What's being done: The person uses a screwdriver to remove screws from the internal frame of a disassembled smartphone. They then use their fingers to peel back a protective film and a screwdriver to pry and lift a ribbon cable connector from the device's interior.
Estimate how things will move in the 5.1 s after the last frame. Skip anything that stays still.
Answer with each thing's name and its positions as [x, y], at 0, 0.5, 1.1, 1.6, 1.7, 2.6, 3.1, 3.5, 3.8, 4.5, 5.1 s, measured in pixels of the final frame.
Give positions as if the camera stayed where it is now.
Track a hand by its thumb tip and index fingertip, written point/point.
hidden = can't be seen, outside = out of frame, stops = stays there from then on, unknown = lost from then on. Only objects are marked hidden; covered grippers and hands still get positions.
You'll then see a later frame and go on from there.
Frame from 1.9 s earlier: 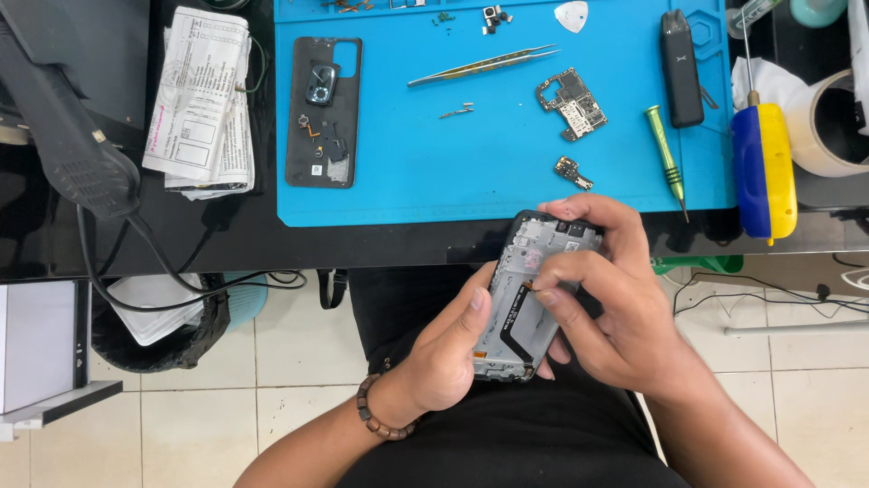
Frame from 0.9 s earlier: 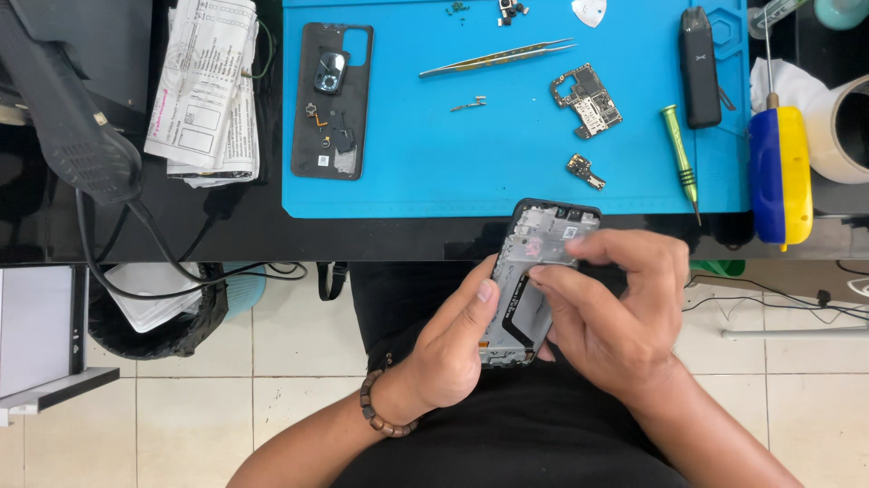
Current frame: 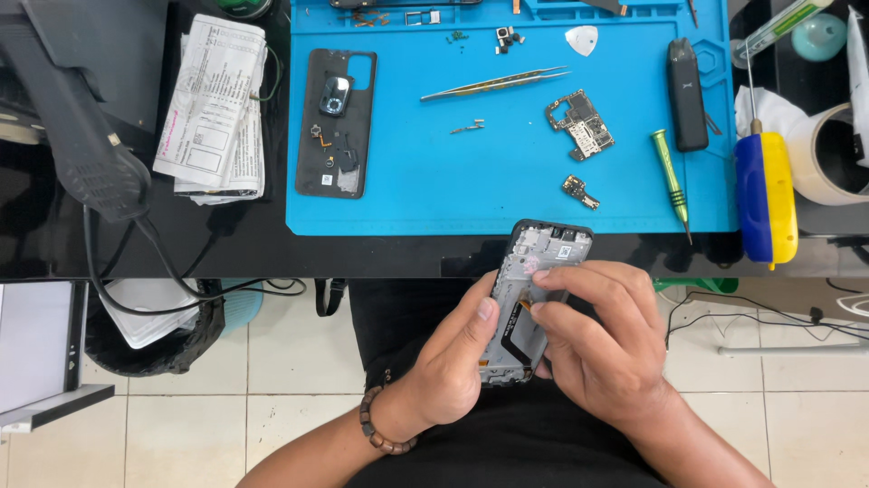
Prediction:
gray smartphone frame with ribbon cable: [527, 301] [530, 299] [531, 299] [525, 292] [524, 289] [516, 287] [514, 286] [511, 287] [467, 252] [444, 247] [399, 240]
blue and yellow electric screwdriver: [766, 195] [766, 195] [766, 195] [766, 195] [766, 195] [766, 195] [766, 195] [766, 195] [766, 195] [761, 183] [757, 263]
left hand: [492, 307]/[541, 277] [490, 306]/[539, 275] [490, 302]/[542, 271] [479, 295]/[534, 264] [477, 294]/[534, 263] [474, 286]/[521, 253] [476, 284]/[522, 252] [515, 342]/[516, 257] [495, 311]/[474, 241] [489, 312]/[443, 233] [456, 300]/[393, 225]
right hand: [553, 323]/[541, 318] [559, 329]/[545, 331] [562, 332]/[546, 342] [559, 356]/[556, 369] [555, 354]/[552, 363] [547, 319]/[517, 342] [548, 342]/[536, 376] [555, 353]/[546, 368] [622, 288]/[618, 288] [717, 210]/[797, 183] [759, 298]/[773, 232]

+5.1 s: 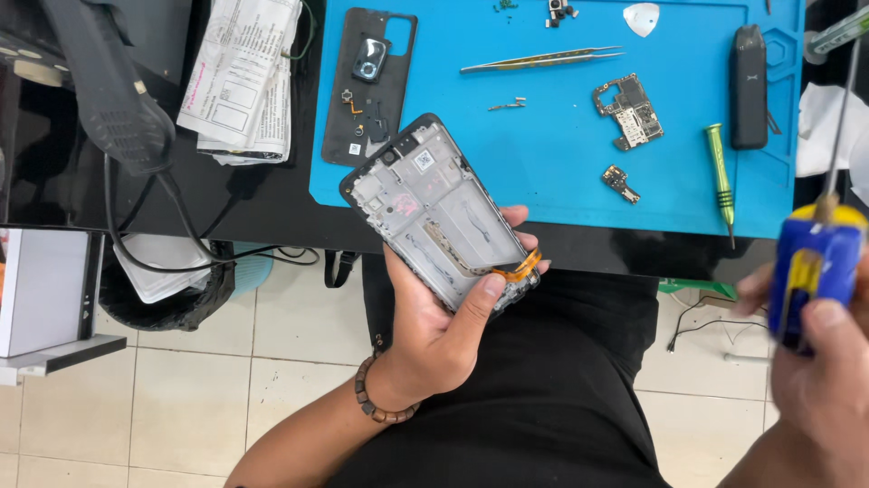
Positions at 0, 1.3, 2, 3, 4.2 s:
gray smartphone frame with ribbon cable: [439, 220] [419, 240] [420, 265] [408, 253] [410, 274]
blue and yellow electric screwdriver: [815, 275] [583, 370] [582, 367] [579, 364] [580, 372]
left hand: [495, 288]/[433, 203] [494, 287]/[401, 233] [505, 298]/[485, 244] [493, 299]/[391, 250] [487, 311]/[482, 261]
right hand: [814, 312]/[838, 244] [592, 379]/[553, 349] [576, 380]/[557, 358] [575, 375]/[556, 353] [572, 388]/[556, 365]

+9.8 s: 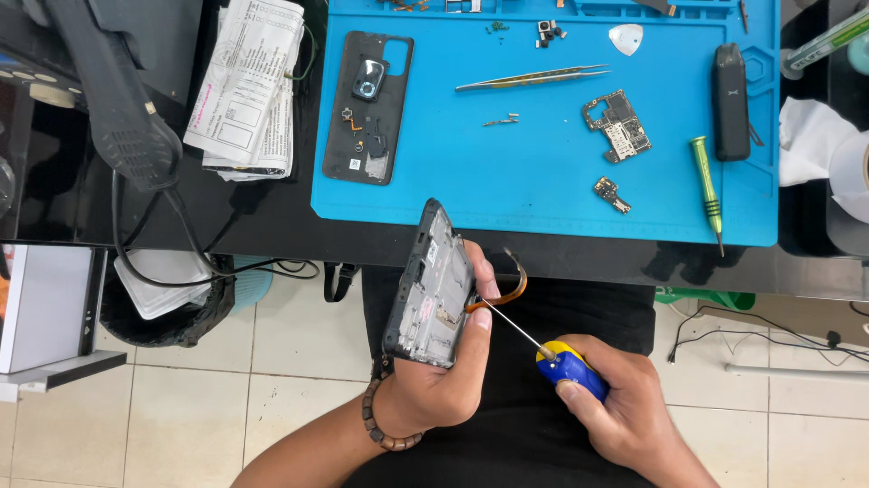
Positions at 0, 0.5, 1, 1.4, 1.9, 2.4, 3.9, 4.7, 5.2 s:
gray smartphone frame with ribbon cable: [432, 287] [430, 288] [426, 283] [414, 282] [426, 286] [426, 295] [407, 278] [409, 261] [406, 264]
left hand: [482, 312]/[486, 282] [481, 317]/[484, 282] [479, 316]/[476, 271] [473, 313]/[473, 278] [479, 314]/[485, 280] [475, 318]/[488, 282] [482, 316]/[462, 249] [480, 313]/[468, 253] [477, 313]/[454, 244]

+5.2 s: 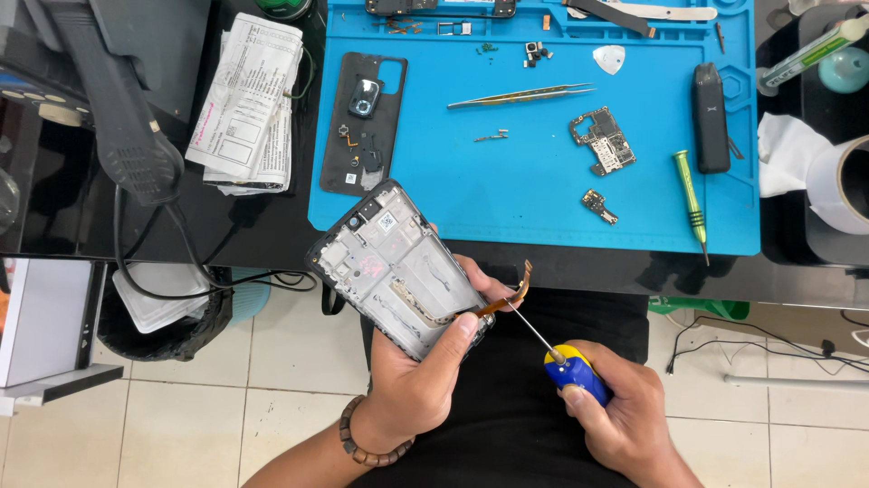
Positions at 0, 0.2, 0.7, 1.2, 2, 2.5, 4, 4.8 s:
gray smartphone frame with ribbon cable: [399, 272] [398, 273] [397, 276] [396, 276] [395, 279] [394, 282] [395, 278] [385, 288]
left hand: [468, 320]/[445, 253] [466, 321]/[446, 258] [466, 321]/[453, 256] [466, 321]/[443, 252] [463, 322]/[437, 250] [465, 327]/[435, 248] [457, 329]/[430, 247] [454, 332]/[420, 251]

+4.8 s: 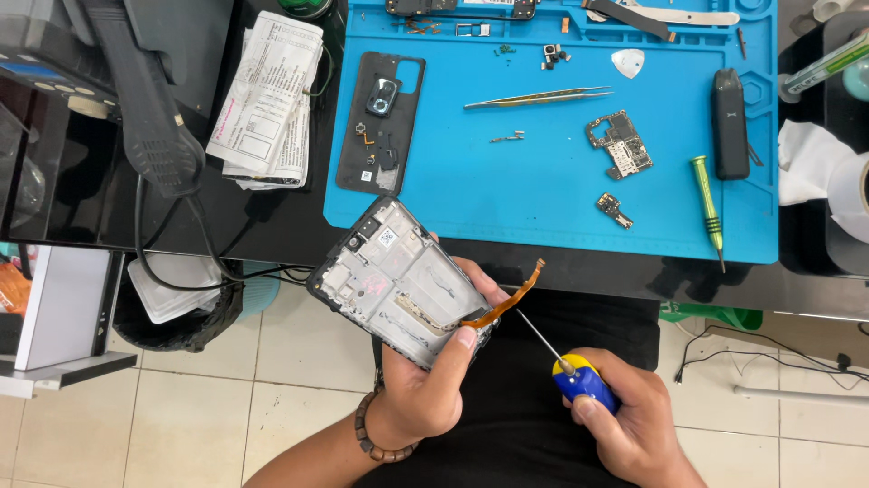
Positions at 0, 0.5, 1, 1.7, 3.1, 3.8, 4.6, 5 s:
gray smartphone frame with ribbon cable: [401, 285] [404, 297] [407, 280] [403, 312] [402, 329] [401, 316] [396, 315] [393, 313]
blue and yellow electric screwdriver: [584, 385] [568, 387] [575, 384] [570, 384] stops
left hand: [467, 331]/[436, 249] [472, 333]/[435, 246] [450, 350]/[437, 249] [460, 357]/[455, 283] [457, 338]/[444, 293] [454, 333]/[445, 289] [449, 329]/[440, 287] [445, 328]/[440, 287]
right hand: [581, 399]/[564, 380] [557, 400]/[546, 375] [566, 398]/[555, 371] [559, 399]/[549, 371] [552, 396]/[542, 371] [553, 396]/[542, 373] [550, 395]/[541, 372] [557, 393]/[548, 364]

